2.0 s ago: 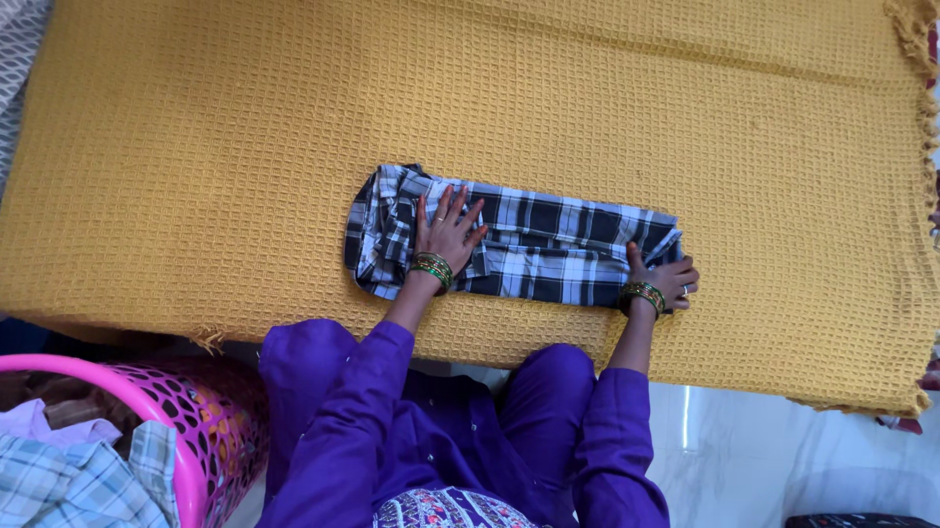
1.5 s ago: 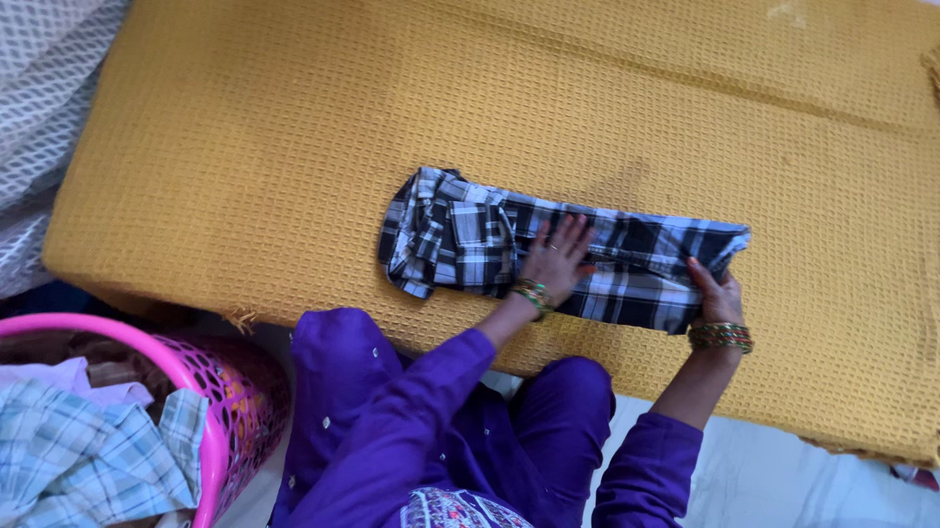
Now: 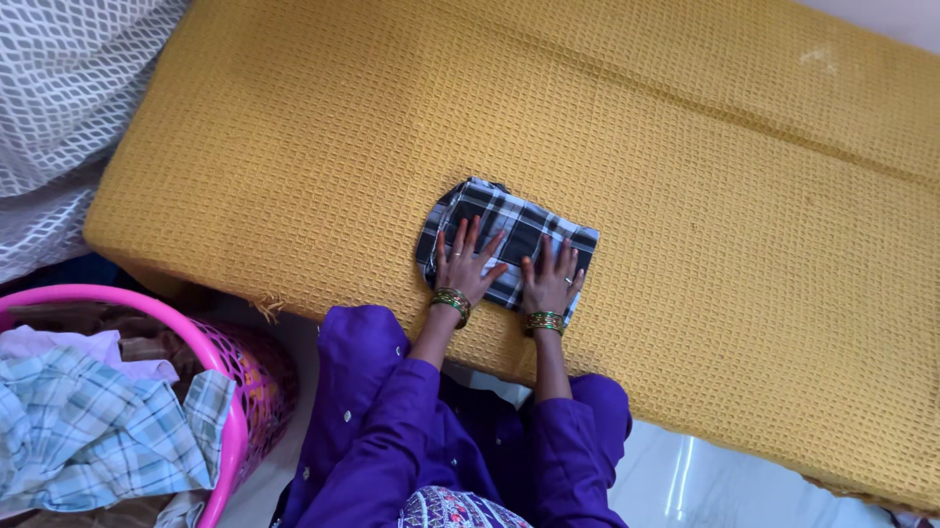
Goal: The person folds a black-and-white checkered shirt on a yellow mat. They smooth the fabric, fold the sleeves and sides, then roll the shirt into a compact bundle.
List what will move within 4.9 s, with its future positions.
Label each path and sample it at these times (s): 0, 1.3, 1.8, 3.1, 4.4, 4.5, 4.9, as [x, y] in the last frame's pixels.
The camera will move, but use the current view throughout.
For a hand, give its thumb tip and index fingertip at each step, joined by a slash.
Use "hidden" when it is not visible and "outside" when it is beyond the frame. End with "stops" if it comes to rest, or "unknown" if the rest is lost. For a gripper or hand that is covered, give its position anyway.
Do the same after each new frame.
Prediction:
black-and-white checkered shirt: [508, 249] [499, 273] [502, 269] [498, 275] stops
left hand: [505, 267]/[499, 231] [450, 235]/[444, 239] [486, 280]/[494, 257] [497, 237]/[495, 224] [512, 276]/[509, 250] stops
right hand: [530, 259]/[554, 239] [537, 271]/[538, 273] [536, 250]/[539, 258] [500, 271]/[506, 245] [551, 228]/[552, 216] [548, 241]/[554, 215] [549, 219]/[556, 209]

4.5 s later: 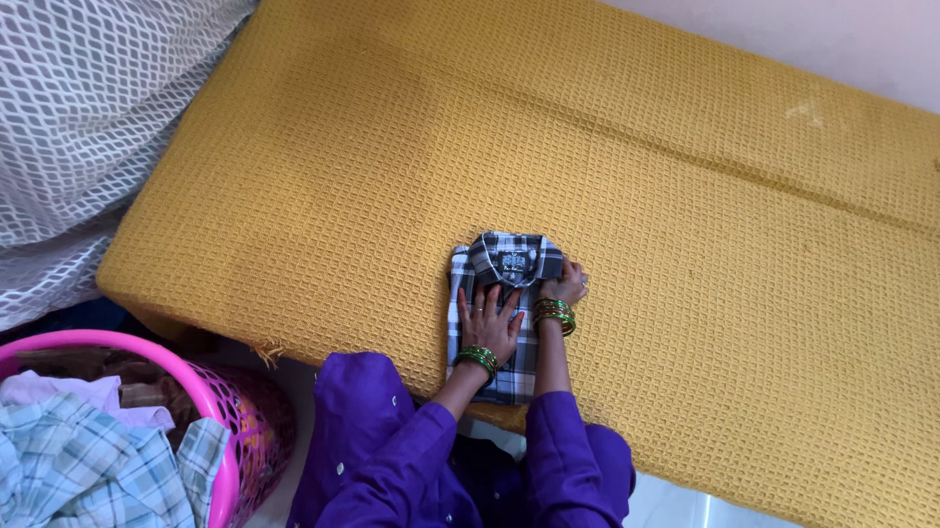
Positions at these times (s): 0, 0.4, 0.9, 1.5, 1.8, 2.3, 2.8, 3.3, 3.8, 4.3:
left hand: [522, 313]/[517, 288] [521, 314]/[517, 293] [465, 279]/[454, 271] [498, 318]/[496, 303] [497, 320]/[510, 290] [504, 310]/[503, 304] [508, 311]/[507, 307] [507, 310]/[507, 303] [507, 307]/[501, 298] [507, 308]/[500, 299]
right hand: [556, 278]/[560, 253] [555, 257]/[561, 247] [567, 279]/[574, 269] [531, 307]/[535, 302] [522, 311]/[523, 305] [514, 315]/[525, 311] [517, 316]/[523, 314] [518, 319]/[518, 311] [513, 317]/[529, 305] [524, 313]/[534, 303]

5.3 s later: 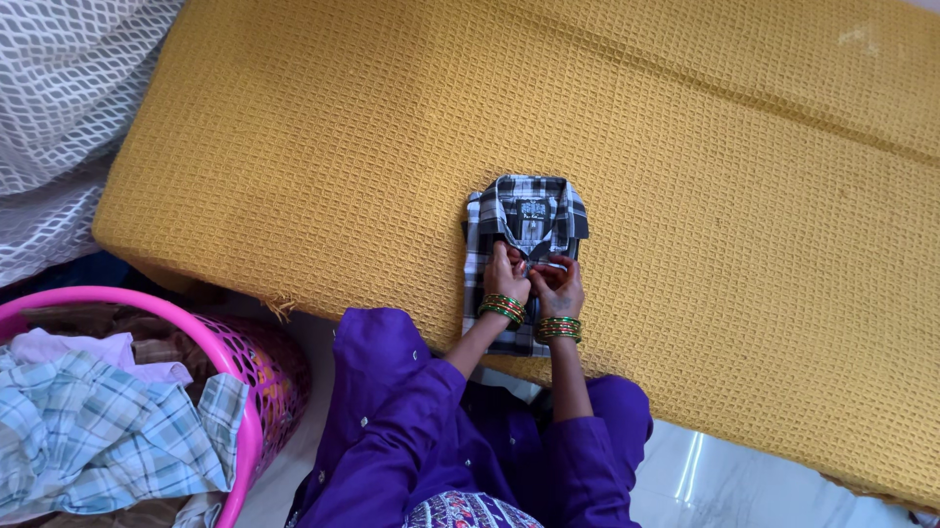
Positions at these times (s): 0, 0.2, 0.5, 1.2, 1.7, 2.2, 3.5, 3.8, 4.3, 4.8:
left hand: [520, 264]/[512, 255] [522, 265]/[513, 255] [518, 269]/[516, 256] [516, 244]/[515, 230] [540, 226]/[532, 222] [540, 228]/[531, 225] [539, 230]/[527, 232] [531, 246]/[527, 237] [535, 248]/[532, 240] [541, 248]/[536, 241]
right hand: [533, 272]/[551, 260] [532, 269]/[551, 259] [531, 270]/[555, 261] [561, 248]/[567, 252] [544, 244]/[547, 241] [539, 245]/[547, 241] [533, 248]/[543, 239] [541, 249]/[550, 243] [548, 248]/[547, 254] [546, 262]/[551, 259]

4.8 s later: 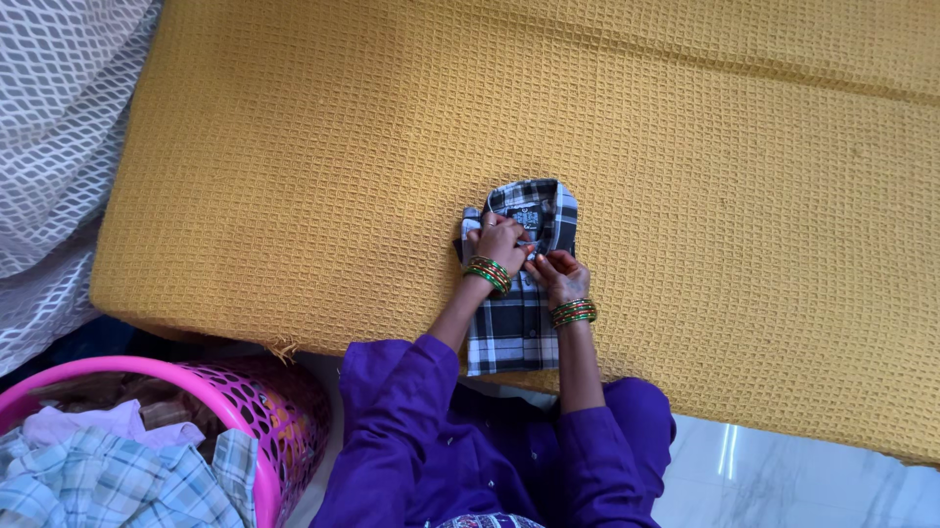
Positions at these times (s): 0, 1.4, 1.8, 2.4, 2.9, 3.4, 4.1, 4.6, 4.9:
left hand: [532, 247]/[526, 240] [528, 243]/[528, 242] [535, 244]/[559, 231] [524, 243]/[524, 206] [527, 245]/[518, 217] [528, 246]/[525, 220] [531, 250]/[527, 217] [524, 249]/[528, 226] [527, 248]/[524, 225]
right hand: [540, 259]/[545, 255] [531, 252]/[540, 245] [531, 250]/[543, 248] [548, 241]/[551, 251] [537, 256]/[545, 256] stops

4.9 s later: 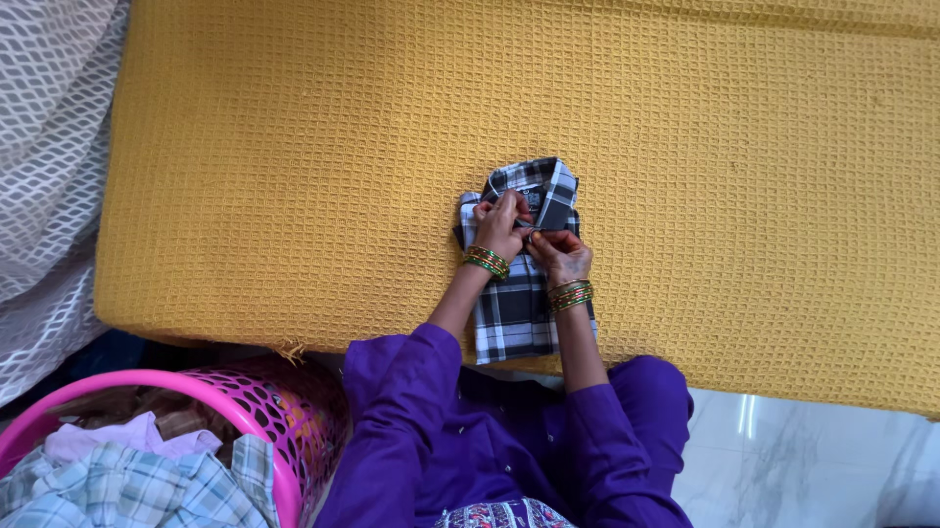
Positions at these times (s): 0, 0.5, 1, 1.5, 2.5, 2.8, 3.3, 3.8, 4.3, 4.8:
left hand: [527, 229]/[523, 206] [532, 230]/[521, 209] [527, 227]/[524, 216] [527, 229]/[527, 219] [527, 227]/[522, 223] [525, 226]/[523, 227] [525, 222]/[521, 220] [529, 218]/[526, 214] [529, 218]/[523, 216] [531, 213]/[516, 198]
right hand: [537, 236]/[541, 236] [538, 240]/[543, 236] [540, 231]/[540, 231] [539, 232]/[539, 231] [533, 234]/[540, 231] [529, 234]/[537, 228] [532, 231]/[538, 224] [534, 230]/[543, 223] [534, 229]/[540, 224] [541, 231]/[557, 221]

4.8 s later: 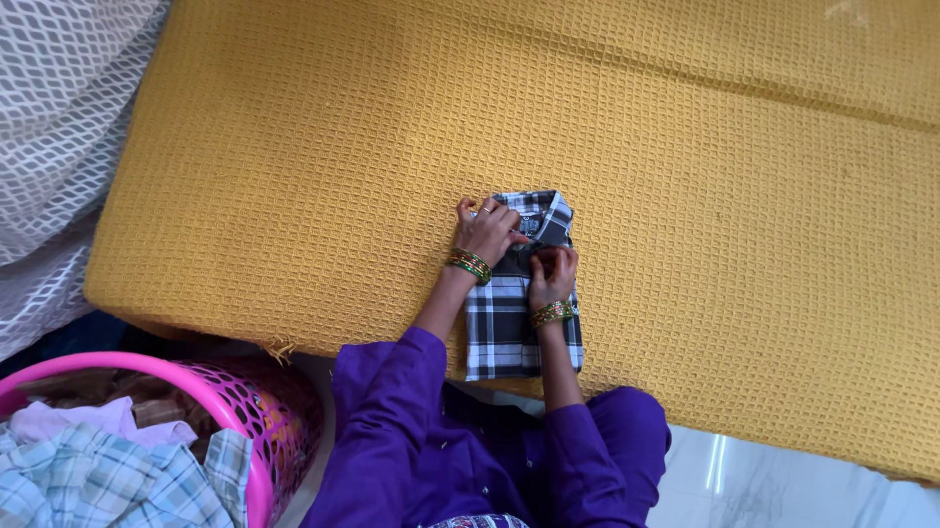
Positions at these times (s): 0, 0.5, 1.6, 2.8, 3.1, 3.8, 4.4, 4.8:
left hand: [528, 239]/[515, 224] [522, 242]/[511, 228] [486, 226]/[466, 230] [478, 211]/[472, 203] [478, 207]/[473, 202] [487, 240]/[462, 227] [487, 267]/[466, 269] [488, 240]/[461, 235]
right hand: [536, 257]/[552, 249] [540, 255]/[552, 243] [575, 266]/[584, 259] [589, 236]/[578, 248] [573, 231]/[572, 227] [594, 228]/[595, 225] [570, 261]/[592, 250] [586, 282]/[601, 276]

